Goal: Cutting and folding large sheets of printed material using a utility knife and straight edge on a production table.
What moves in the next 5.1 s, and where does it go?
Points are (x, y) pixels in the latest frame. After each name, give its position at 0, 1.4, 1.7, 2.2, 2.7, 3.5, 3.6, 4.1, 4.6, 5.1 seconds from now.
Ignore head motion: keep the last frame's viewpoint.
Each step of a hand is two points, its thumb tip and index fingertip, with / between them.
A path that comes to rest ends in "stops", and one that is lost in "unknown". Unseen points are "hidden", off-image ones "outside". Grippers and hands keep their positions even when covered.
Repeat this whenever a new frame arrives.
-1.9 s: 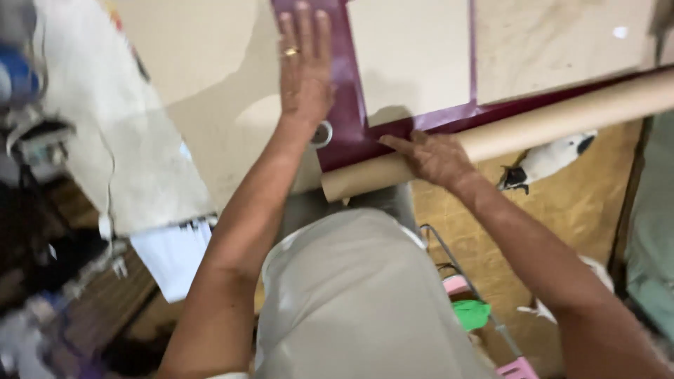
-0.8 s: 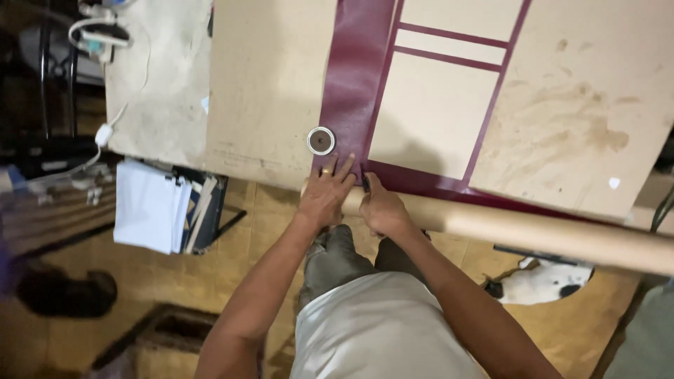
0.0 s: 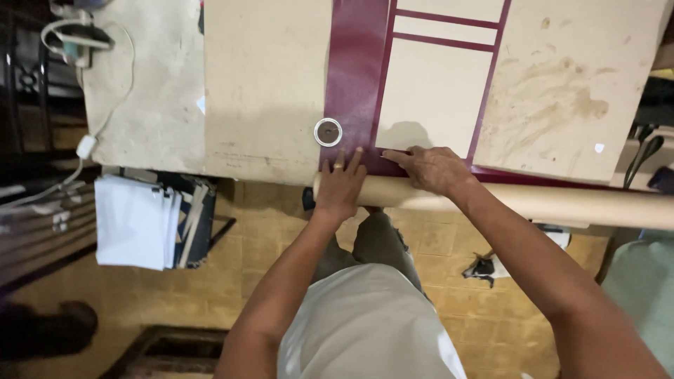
long roll of brown-backed maroon material: (516, 200) (542, 205) (545, 206) (543, 204) (532, 204) (537, 206) (546, 204) (548, 201) (539, 199) (526, 197)
black and silver utility knife: (400, 154) (437, 161) (452, 162) (479, 167) (494, 169) (564, 158) (578, 127) (582, 131) stops
maroon book cover with cardboard panels: (445, 31) (445, 31) (445, 31) (445, 31) (445, 31) (445, 31) (445, 31) (445, 31) (455, 27) (461, 24)
left hand: (349, 207)/(360, 171) (351, 205)/(367, 159) (352, 207)/(367, 159) (352, 207)/(366, 159) (352, 208)/(365, 160) (354, 210)/(367, 159) (357, 204)/(370, 162) (370, 190)/(376, 180) (366, 195)/(378, 171) (349, 201)/(366, 177)
right hand: (407, 168)/(388, 157) (447, 165)/(424, 156) (469, 173)/(442, 157) (485, 186)/(465, 156) (507, 179)/(480, 158) (567, 171)/(556, 140) (583, 140)/(589, 118) (511, 146)/(512, 137) (468, 132)/(470, 132) (496, 129)/(498, 129)

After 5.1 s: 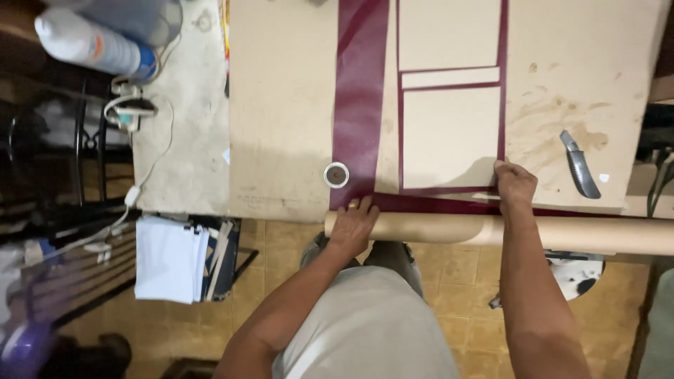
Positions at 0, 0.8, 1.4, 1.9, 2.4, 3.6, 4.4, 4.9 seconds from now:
long roll of brown-backed maroon material: (527, 231) (533, 223) (564, 223) (529, 225) (504, 229) (494, 227) (501, 229) (515, 225)
black and silver utility knife: (579, 165) (579, 165) (579, 165) (583, 150) (371, 186) (352, 188) (385, 192) (427, 181)
round silver-rimmed weight: (336, 175) (336, 172) (298, 160) stops
left hand: (358, 236)/(373, 214) (339, 187)/(347, 169) (349, 234)/(356, 211) (341, 220)/(352, 197) (342, 227)/(343, 205) (337, 222)/(337, 205) (341, 225)/(340, 188) (342, 228)/(343, 188)
right hand: (496, 165)/(498, 164) (451, 236)/(453, 198) (515, 201)/(533, 175) (558, 155)/(568, 145) (371, 192)/(365, 178) (363, 193)/(356, 186) (397, 195)/(387, 185) (444, 194)/(441, 185)

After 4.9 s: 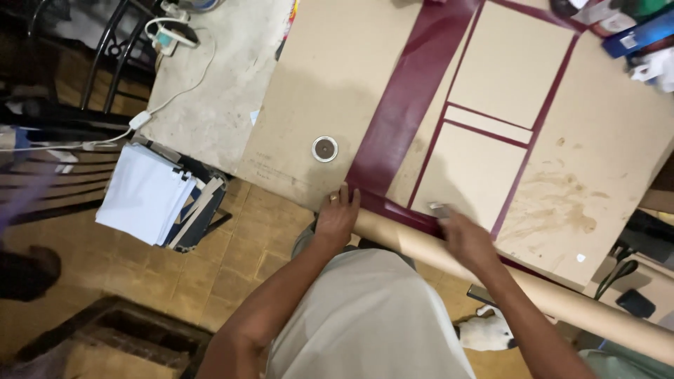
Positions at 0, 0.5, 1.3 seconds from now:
long roll of brown-backed maroon material: (503, 278) (504, 282) (521, 282)
black and silver utility knife: (442, 213) (556, 234) (556, 234)
left hand: (342, 227)/(357, 190) (360, 234)/(376, 217) (348, 254)/(365, 230)
right hand: (450, 229)/(449, 220) (509, 212)/(519, 205) (412, 247)/(417, 224)

